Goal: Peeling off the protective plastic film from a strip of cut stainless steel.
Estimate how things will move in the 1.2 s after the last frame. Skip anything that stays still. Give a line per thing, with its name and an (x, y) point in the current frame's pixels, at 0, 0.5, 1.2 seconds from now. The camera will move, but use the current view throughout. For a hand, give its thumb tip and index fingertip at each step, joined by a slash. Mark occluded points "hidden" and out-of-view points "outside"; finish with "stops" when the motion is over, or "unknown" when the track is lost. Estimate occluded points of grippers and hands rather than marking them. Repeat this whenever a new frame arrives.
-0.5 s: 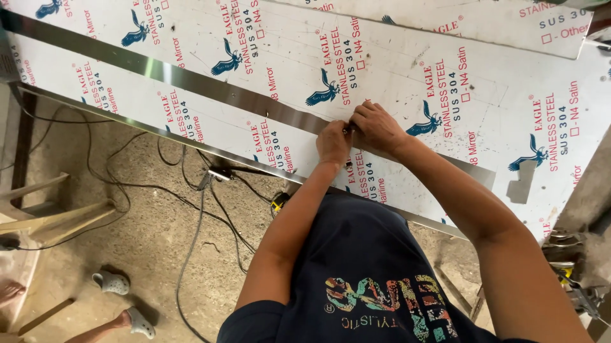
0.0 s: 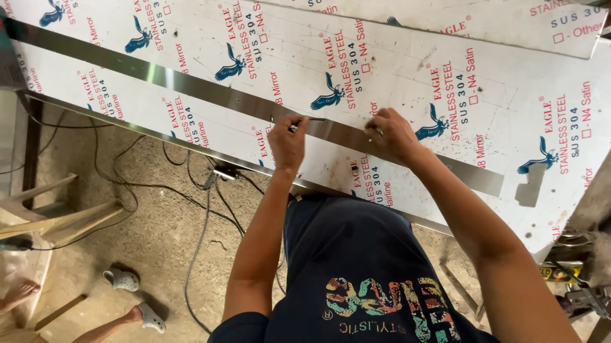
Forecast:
long stainless steel strip: (255, 106) (228, 98) (234, 99)
thin metal blade tool: (305, 120) (232, 108) (233, 115)
left hand: (306, 118)/(304, 120) (209, 112)/(208, 115) (274, 122)/(270, 114)
right hand: (367, 133)/(369, 130) (361, 135)/(364, 131) (341, 129)/(345, 126)

